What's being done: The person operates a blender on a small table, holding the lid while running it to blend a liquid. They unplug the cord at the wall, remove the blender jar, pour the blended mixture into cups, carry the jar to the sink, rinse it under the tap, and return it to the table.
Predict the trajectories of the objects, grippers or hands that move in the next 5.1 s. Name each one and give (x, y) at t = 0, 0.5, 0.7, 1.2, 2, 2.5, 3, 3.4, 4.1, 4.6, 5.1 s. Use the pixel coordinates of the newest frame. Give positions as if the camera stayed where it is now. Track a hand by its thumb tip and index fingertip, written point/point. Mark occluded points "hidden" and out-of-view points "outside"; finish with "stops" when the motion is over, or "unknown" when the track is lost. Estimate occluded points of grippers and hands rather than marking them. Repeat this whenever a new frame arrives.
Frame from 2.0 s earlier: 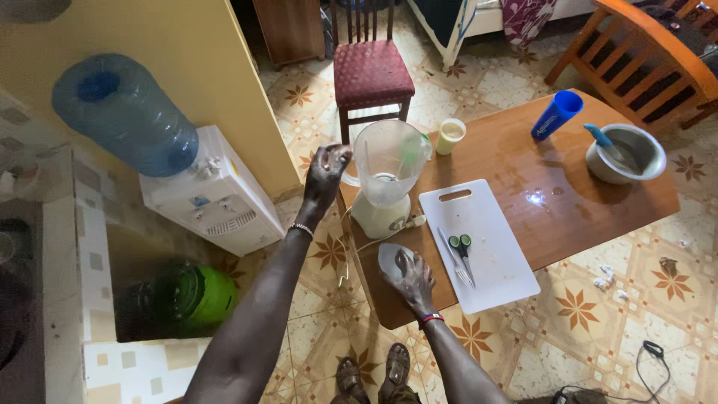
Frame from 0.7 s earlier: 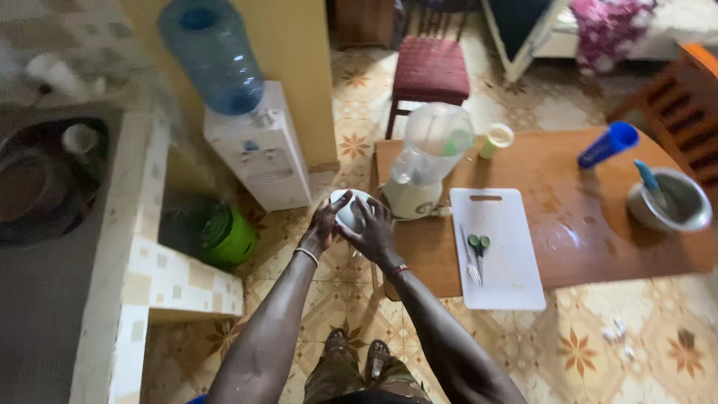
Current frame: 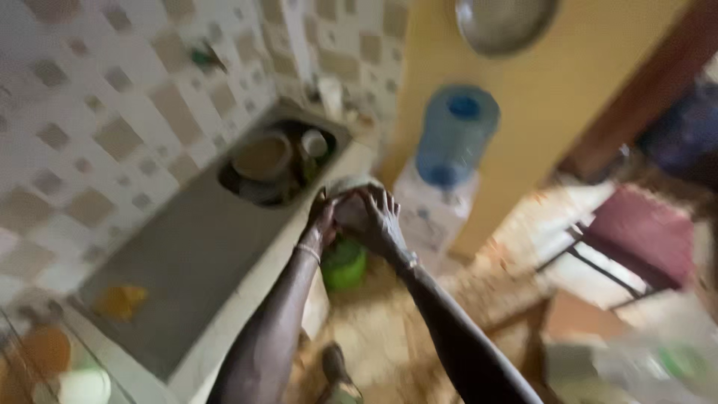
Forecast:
grey round blender lid: (353, 200) (264, 108) (249, 88) (243, 91) (251, 116) (247, 99) (246, 117) (241, 103) (258, 117) (258, 108) (245, 105)
brass tap handle: (213, 54) (213, 54) (208, 52) (196, 46) (198, 46) (198, 46) (198, 46) (198, 46) (196, 40) stops
left hand: (346, 196)/(342, 190) (234, 83)/(213, 90) (208, 39)/(190, 23) (194, 33)/(190, 41) (240, 102)/(236, 109) (233, 104)/(243, 109) (241, 118)/(236, 117) (197, 61)/(192, 66) (195, 42)/(197, 37) (205, 36)/(191, 38) (206, 33)/(198, 41)
right hand: (340, 230)/(356, 188) (258, 124)/(266, 99) (245, 107)/(251, 76) (237, 104)/(240, 84) (228, 112)/(234, 99) (237, 106)/(244, 88) (242, 122)/(244, 109) (239, 118)/(240, 112) (266, 135)/(257, 115) (267, 123)/(262, 109) (253, 109)/(252, 102)

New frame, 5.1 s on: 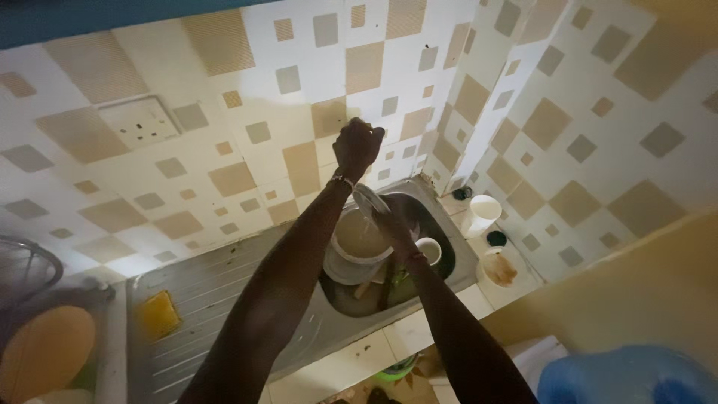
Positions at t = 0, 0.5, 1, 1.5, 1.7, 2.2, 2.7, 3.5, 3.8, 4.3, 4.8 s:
grey round blender lid: (371, 202) (384, 189) (364, 202) (359, 203) (359, 210) (358, 236) (350, 278) outside outside outside outside
left hand: (378, 130)/(365, 131) (366, 173)/(363, 185) (361, 193)/(359, 199) (358, 201)/(346, 200) (360, 209)/(348, 196) (348, 241)/(337, 213) (340, 281)/(334, 245) outside outside outside outside
right hand: (376, 214)/(382, 201) (385, 203)/(398, 187) (372, 227)/(371, 197) (379, 208)/(380, 191) (370, 217)/(373, 206) (353, 248)/(378, 232) (346, 296)/(387, 288) outside outside unknown

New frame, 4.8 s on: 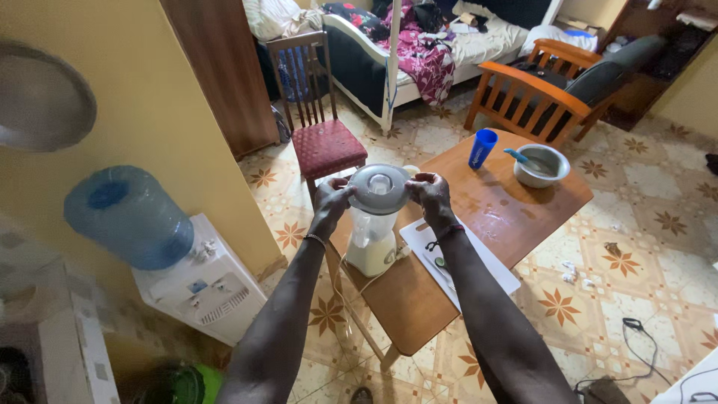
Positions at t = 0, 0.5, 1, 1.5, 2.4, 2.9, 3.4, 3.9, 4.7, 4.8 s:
grey round blender lid: (379, 187) (366, 191) (368, 192) (366, 196) (366, 205) (363, 211) (362, 209) (342, 209) stops
white blender with clear jar: (374, 233) (374, 233) (374, 233) (374, 233) (374, 233) (365, 243) (366, 242) (357, 241) stops
left hand: (355, 187)/(350, 185) (346, 195)/(338, 203) (351, 186)/(343, 182) (355, 191)/(342, 184) (328, 224)/(333, 231) (346, 233)/(350, 235) (346, 242)/(347, 238) (329, 245)/(328, 245) (325, 254)/(327, 253) (328, 252)/(331, 252)
right hand: (410, 181)/(415, 175) (389, 178)/(394, 171) (394, 183)/(396, 179) (391, 188)/(391, 181) (403, 253)/(398, 253) (386, 247)/(387, 242) (387, 246)/(377, 230) (373, 233)/(373, 227) (369, 234)/(365, 231) (367, 233)/(363, 229)

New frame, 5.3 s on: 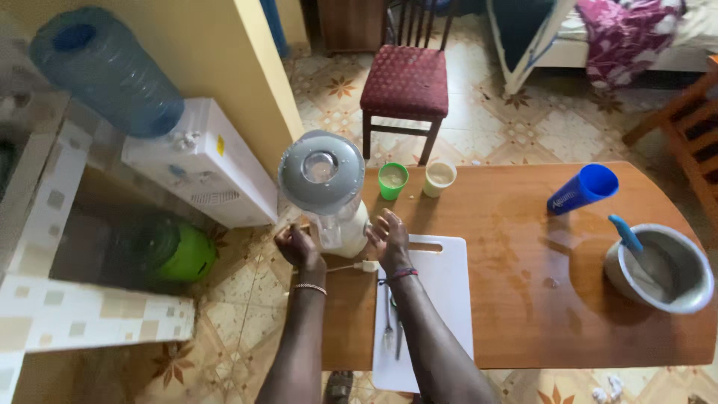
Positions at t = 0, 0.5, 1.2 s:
left hand: (295, 225)/(293, 231) (368, 224)/(387, 215) (413, 221)/(420, 208)
right hand: (388, 215)/(385, 210) (470, 215)/(448, 212) (583, 231)/(539, 220)

